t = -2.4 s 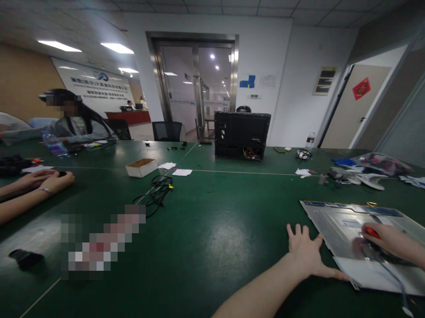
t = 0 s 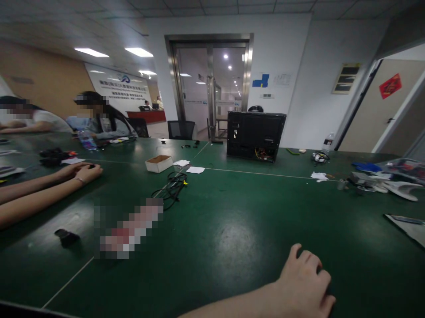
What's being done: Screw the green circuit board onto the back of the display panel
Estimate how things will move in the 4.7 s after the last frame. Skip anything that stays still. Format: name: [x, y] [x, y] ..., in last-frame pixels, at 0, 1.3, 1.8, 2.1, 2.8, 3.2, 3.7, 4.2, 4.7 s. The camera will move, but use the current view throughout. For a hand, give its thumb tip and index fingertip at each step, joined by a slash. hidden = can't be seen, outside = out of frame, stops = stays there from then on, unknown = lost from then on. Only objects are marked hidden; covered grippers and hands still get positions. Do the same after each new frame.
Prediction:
silver display panel: [414, 230] hidden [364, 265] [333, 263] [276, 258] [246, 256] [239, 255] stops
orange and black screwdriver: hidden hidden [291, 277] [291, 265] [292, 241] [292, 229] [281, 236] [286, 246] [283, 252]
left hand: [341, 305]/[326, 281] outside/[321, 295] [301, 244]/[297, 233] [285, 227]/[285, 224] [240, 231]/[243, 220] [218, 230]/[223, 219] [213, 228]/[218, 220] [219, 234]/[223, 232] [218, 235]/[220, 237]

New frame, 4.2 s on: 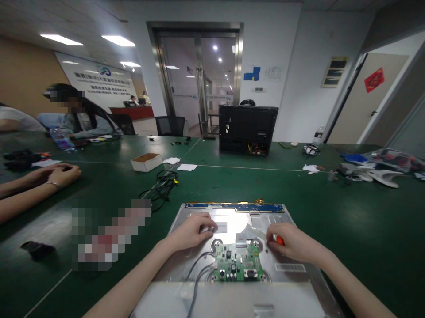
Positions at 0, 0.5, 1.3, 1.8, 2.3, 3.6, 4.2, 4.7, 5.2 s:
green circuit board: [238, 262] [238, 262] [238, 262] [238, 262] [238, 262] [235, 255] [235, 241] [238, 260] [239, 262]
orange and black screwdriver: [280, 240] [278, 247] [222, 227] [215, 247] [220, 226] [274, 265] [271, 246] [273, 258] [274, 252]
left hand: [212, 233]/[217, 231] [212, 235]/[214, 236] [211, 229]/[213, 232] [209, 231]/[213, 233] [211, 231]/[214, 231] [212, 241]/[216, 236] [218, 244]/[215, 252] [218, 246]/[222, 246] [216, 247]/[221, 246]
right hand: [272, 243]/[268, 245] [269, 254]/[265, 257] [219, 229]/[216, 231] [206, 257]/[204, 259] [216, 226]/[214, 228] [263, 260]/[251, 253] [257, 241]/[252, 244] [264, 261]/[250, 254] [267, 279]/[251, 239]

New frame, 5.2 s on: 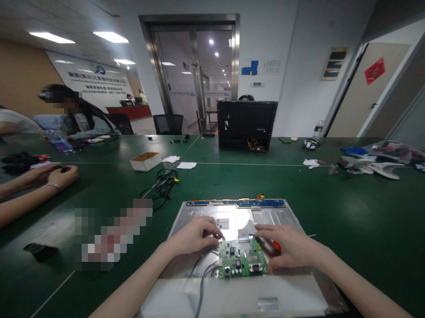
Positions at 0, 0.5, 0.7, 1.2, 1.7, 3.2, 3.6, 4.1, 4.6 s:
green circuit board: [242, 257] [241, 257] [241, 257] [241, 257] [249, 249] stops
orange and black screwdriver: [276, 246] [276, 249] [275, 249] [276, 249] [311, 218] [286, 224] [288, 223] [290, 224] [295, 225]
left hand: [218, 243]/[223, 242] [219, 241]/[224, 240] [219, 241]/[224, 240] [220, 240]/[223, 240] [214, 221]/[217, 221] [218, 220]/[218, 222] [219, 218]/[219, 219] [227, 233]/[227, 235] [226, 233]/[227, 235]
right hand: [270, 272]/[253, 234] [269, 278]/[251, 238] [267, 278]/[251, 237] [269, 271]/[251, 234] [309, 210]/[296, 198] [287, 205]/[290, 213] [288, 205]/[290, 214] [287, 205]/[289, 214] [284, 204]/[281, 205]

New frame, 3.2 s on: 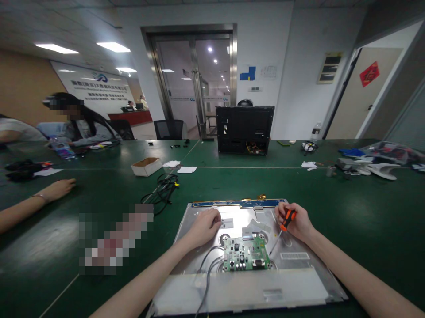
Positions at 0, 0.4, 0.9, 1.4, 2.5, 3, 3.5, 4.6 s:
orange and black screwdriver: [285, 225] [287, 225] [289, 226] [294, 226] [283, 223] [272, 214] [237, 192] [234, 212]
left hand: [218, 223]/[219, 225] [220, 221]/[220, 222] [227, 236]/[228, 237] [226, 236]/[228, 237] [229, 233]/[229, 237] [229, 236]/[229, 238] [226, 239]/[229, 239] [226, 239]/[227, 239]
right hand: [286, 207]/[288, 215] [287, 207]/[289, 216] [286, 207]/[287, 215] [283, 206]/[280, 207] [285, 212]/[287, 201] [263, 197]/[264, 197] [226, 199]/[232, 193] [232, 212]/[233, 207]

